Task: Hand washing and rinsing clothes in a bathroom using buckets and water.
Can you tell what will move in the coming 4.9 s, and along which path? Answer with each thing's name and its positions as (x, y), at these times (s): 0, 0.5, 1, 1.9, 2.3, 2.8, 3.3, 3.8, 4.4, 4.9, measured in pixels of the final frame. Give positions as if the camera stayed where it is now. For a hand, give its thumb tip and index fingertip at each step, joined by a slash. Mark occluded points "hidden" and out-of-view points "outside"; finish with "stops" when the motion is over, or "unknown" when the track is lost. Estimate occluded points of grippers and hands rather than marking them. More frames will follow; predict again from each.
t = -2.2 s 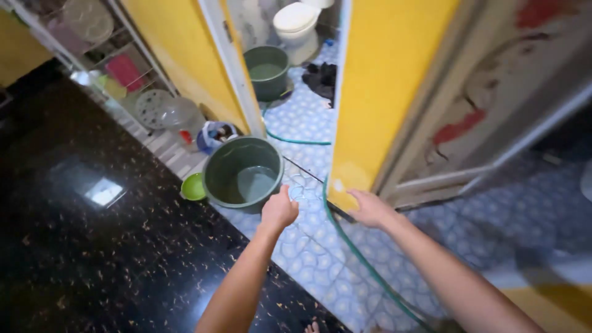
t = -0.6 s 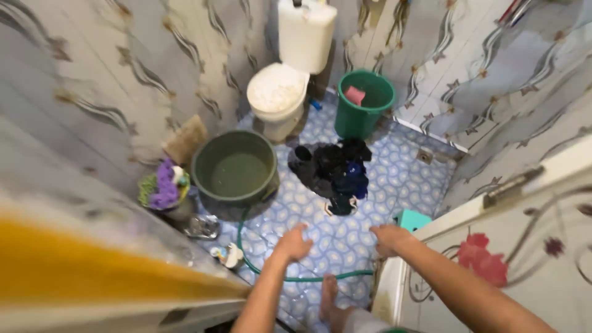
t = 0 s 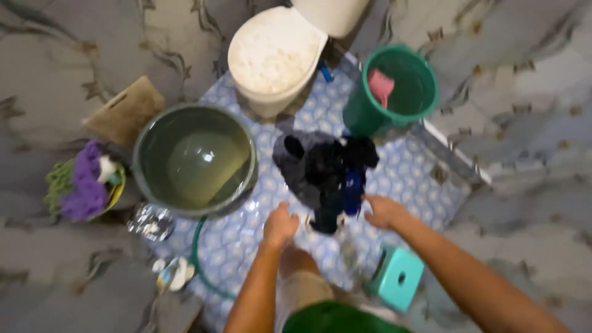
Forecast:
small black garment: (324, 162) (324, 162) (335, 155) (330, 170) (304, 140) (262, 153) (302, 145) (296, 124) (383, 120) (332, 144)
left hand: (297, 213)/(289, 201) (312, 155)/(307, 157) (325, 156)/(317, 155) (320, 192)/(317, 194) (364, 158)/(331, 147) (292, 205)/(224, 215) (336, 160)/(312, 152) (407, 151)/(291, 105) (439, 126)/(442, 109) (357, 155)/(343, 149)
right hand: (368, 213)/(365, 194) (364, 165)/(362, 161) (375, 159)/(370, 152) (348, 134)/(341, 129) (347, 143)/(335, 136) (331, 142)/(305, 130) (362, 146)/(322, 130) (312, 119)/(304, 104) (507, 68)/(433, 173) (380, 147)/(349, 128)

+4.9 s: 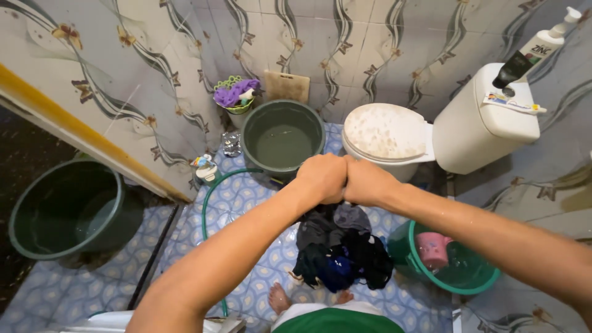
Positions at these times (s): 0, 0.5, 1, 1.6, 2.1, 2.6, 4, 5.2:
small black garment: (340, 194) (359, 175) (339, 179) (323, 204) (241, 174) (148, 234) hidden (81, 211)
dark grey garment: (316, 231) (316, 231) (316, 231) (316, 231) (316, 231) hidden (314, 232) (284, 190)
left hand: (335, 187)/(333, 178) (346, 186)/(345, 172) (342, 189)/(337, 185) (329, 209)/(313, 201) (233, 178)/(229, 175) (88, 236)/(107, 227) (345, 235)/(335, 231) (252, 154)/(270, 137)
right hand: (347, 193)/(346, 170) (393, 180)/(360, 146) (340, 183)/(327, 188) (305, 189)/(297, 198) (245, 178)/(235, 184) (133, 204)/(139, 214) (358, 261)/(355, 258) (303, 204)/(307, 198)

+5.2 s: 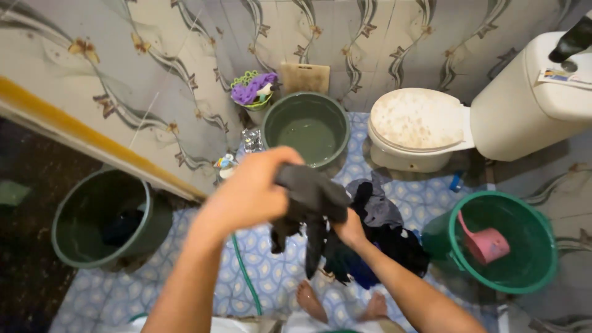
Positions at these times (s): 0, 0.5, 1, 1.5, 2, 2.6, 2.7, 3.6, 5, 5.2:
dark grey garment: (310, 203) (259, 212) (259, 195) (174, 248) (268, 190) (325, 218) (318, 204) (360, 223) (342, 216) (342, 205)
left hand: (280, 191)/(298, 168) (195, 223)/(194, 207) (212, 126)/(220, 105) (51, 269)/(33, 262) (297, 219)/(271, 179) (327, 219)/(326, 194) (316, 218)/(310, 182) (356, 223)/(363, 209) (340, 210)/(343, 203) (329, 211)/(329, 202)
right hand: (331, 219)/(334, 211) (314, 188)/(312, 168) (267, 215)/(271, 169) (213, 205)/(208, 192) (261, 183)/(250, 150) (330, 233)/(326, 188) (331, 197)/(333, 170) (422, 221)/(350, 246) (373, 271)/(355, 253) (363, 225)/(358, 195)

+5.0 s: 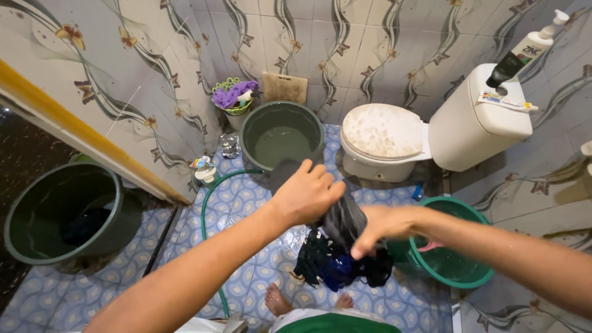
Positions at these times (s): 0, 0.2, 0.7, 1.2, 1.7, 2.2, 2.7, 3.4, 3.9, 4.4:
dark grey garment: (331, 208) (330, 199) (333, 207) (354, 147) (321, 130) (298, 154) (331, 161) (315, 167) (346, 206) (331, 206)
left hand: (331, 201)/(334, 193) (320, 204)/(319, 195) (340, 204)/(335, 192) (366, 165)/(379, 155) (336, 137)/(332, 124) (305, 138)/(305, 146) (363, 212)/(364, 191) (359, 177)/(354, 175) (349, 237)/(328, 218) (319, 198)/(311, 156)
right hand: (360, 253)/(342, 242) (349, 217)/(345, 191) (351, 207)/(348, 182) (384, 167)/(361, 143) (307, 191)/(310, 178) (328, 203)/(321, 184) (346, 190)/(360, 140) (355, 163)/(354, 144) (335, 186)/(355, 183) (364, 220)/(356, 180)

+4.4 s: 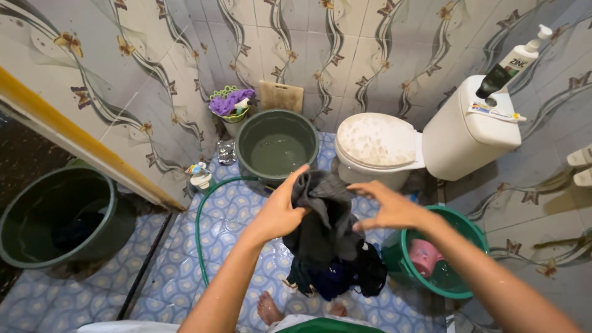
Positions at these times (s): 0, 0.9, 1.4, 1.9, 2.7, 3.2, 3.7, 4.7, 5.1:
dark grey garment: (324, 215) (334, 198) (408, 148) (355, 205) (374, 214) (325, 197) (332, 212) (345, 196) (329, 222)
left hand: (312, 206)/(304, 164) (372, 237)/(358, 200) (381, 195)/(376, 176) (376, 206)/(376, 179) (371, 158)/(373, 148) (336, 196)/(334, 188) (320, 202)/(322, 185) (327, 178)/(332, 166) (341, 212)/(342, 210)
right hand: (357, 228)/(350, 188) (338, 192)/(337, 191) (423, 144)/(414, 121) (389, 202)/(375, 143) (361, 202)/(338, 196) (352, 183)/(347, 173) (342, 222)/(336, 199) (359, 220)/(350, 185) (356, 189)/(352, 168)

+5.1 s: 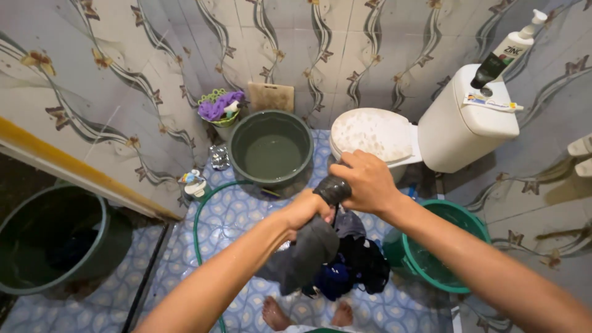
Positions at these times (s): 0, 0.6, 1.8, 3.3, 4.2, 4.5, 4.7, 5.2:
dark grey garment: (314, 231) (330, 196) (276, 184) (328, 210) (340, 220) (337, 244) (329, 217) (327, 141)
left hand: (326, 220)/(328, 217) (336, 198)/(336, 194) (288, 205)/(291, 213) (344, 213)/(349, 204) (348, 224)/(353, 210) (340, 253)/(347, 246) (334, 249)/(338, 235) (317, 177)/(331, 169)
right hand: (340, 195)/(333, 174) (342, 191)/(348, 161) (319, 197)/(315, 181) (396, 250)/(356, 231) (342, 173)/(337, 166) (330, 220)/(324, 207) (347, 211)/(332, 186) (332, 177)/(317, 142)

